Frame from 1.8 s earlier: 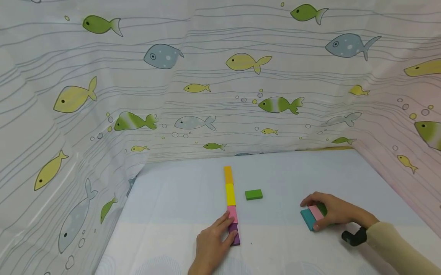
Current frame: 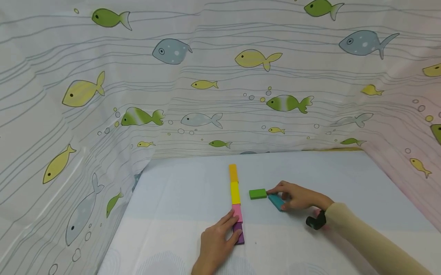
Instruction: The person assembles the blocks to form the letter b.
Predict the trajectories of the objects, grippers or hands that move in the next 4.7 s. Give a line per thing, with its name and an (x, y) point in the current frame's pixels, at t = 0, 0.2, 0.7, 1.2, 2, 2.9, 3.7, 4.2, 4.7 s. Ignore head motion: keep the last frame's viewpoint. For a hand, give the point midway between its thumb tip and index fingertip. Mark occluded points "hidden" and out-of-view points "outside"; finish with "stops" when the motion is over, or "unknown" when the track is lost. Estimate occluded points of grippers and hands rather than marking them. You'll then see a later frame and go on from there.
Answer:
green block: (258, 194) (256, 194) (252, 194) (248, 195) stops
teal block: (277, 202) (275, 201) (270, 201) (267, 200) stops
right hand: (271, 202) (268, 201) (264, 200) (260, 201) (263, 197) (265, 197) stops

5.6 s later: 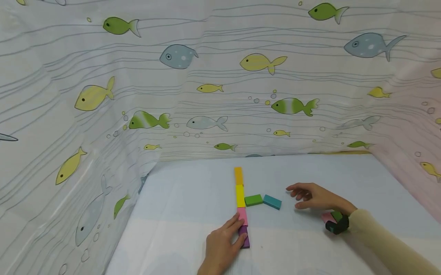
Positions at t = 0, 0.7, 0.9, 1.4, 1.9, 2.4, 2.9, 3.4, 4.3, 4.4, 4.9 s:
light pink block: (327, 218) (331, 222) (330, 221) (321, 221) (309, 218) (301, 217) (293, 217) (289, 217) stops
right hand: (289, 199) (326, 220) (326, 222) (316, 220) (305, 217) (296, 216) (289, 217) (284, 217) (282, 217) (283, 216) (315, 214)

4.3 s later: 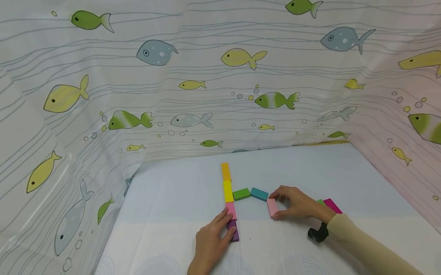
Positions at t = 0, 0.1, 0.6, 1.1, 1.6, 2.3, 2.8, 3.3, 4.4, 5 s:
light green block: (320, 202) (320, 202) (320, 202) (322, 209) (318, 206) (317, 207) (315, 208) (311, 208) (289, 223) (281, 228)
magenta block: (332, 205) (332, 205) (332, 205) (332, 205) (332, 205) (332, 205) (328, 210) (325, 210) (304, 222) (295, 227)
right hand: (269, 209) (269, 208) (299, 204) (313, 212) (311, 209) (311, 210) (309, 209) (305, 210) (283, 225) (275, 232)

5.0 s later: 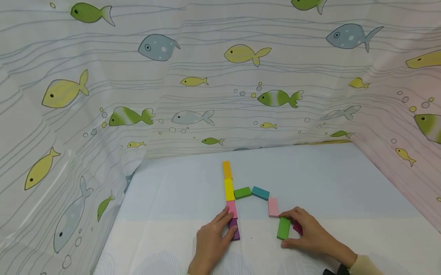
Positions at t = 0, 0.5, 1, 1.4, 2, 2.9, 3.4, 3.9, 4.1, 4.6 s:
light green block: (284, 228) (277, 239) (268, 238) (259, 234) (254, 228) (248, 226) stops
magenta block: (298, 228) (299, 231) (301, 236) (303, 240) stops
right hand: (277, 232) (271, 244) (261, 244) (253, 241) (247, 234) (242, 232) (242, 232) (243, 231) (248, 222) (270, 209)

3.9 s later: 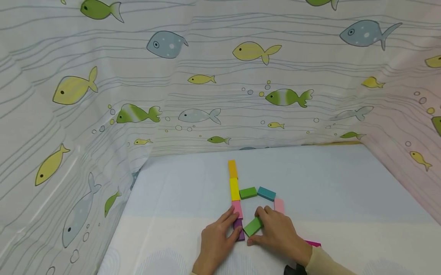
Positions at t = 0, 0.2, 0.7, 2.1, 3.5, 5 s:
magenta block: (313, 244) (313, 244) (313, 244) (311, 248) (277, 232) (269, 227)
right hand: (248, 232) (253, 223) (276, 211) (305, 248) (273, 234) (260, 228)

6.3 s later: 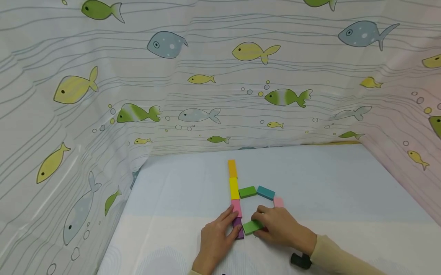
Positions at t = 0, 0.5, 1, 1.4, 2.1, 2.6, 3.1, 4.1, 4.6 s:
magenta block: (270, 228) (272, 228) (271, 224) (271, 222) (270, 219) (266, 221) stops
right hand: (250, 230) (260, 224) (267, 226) (266, 224) (264, 216) (251, 228) (250, 226) stops

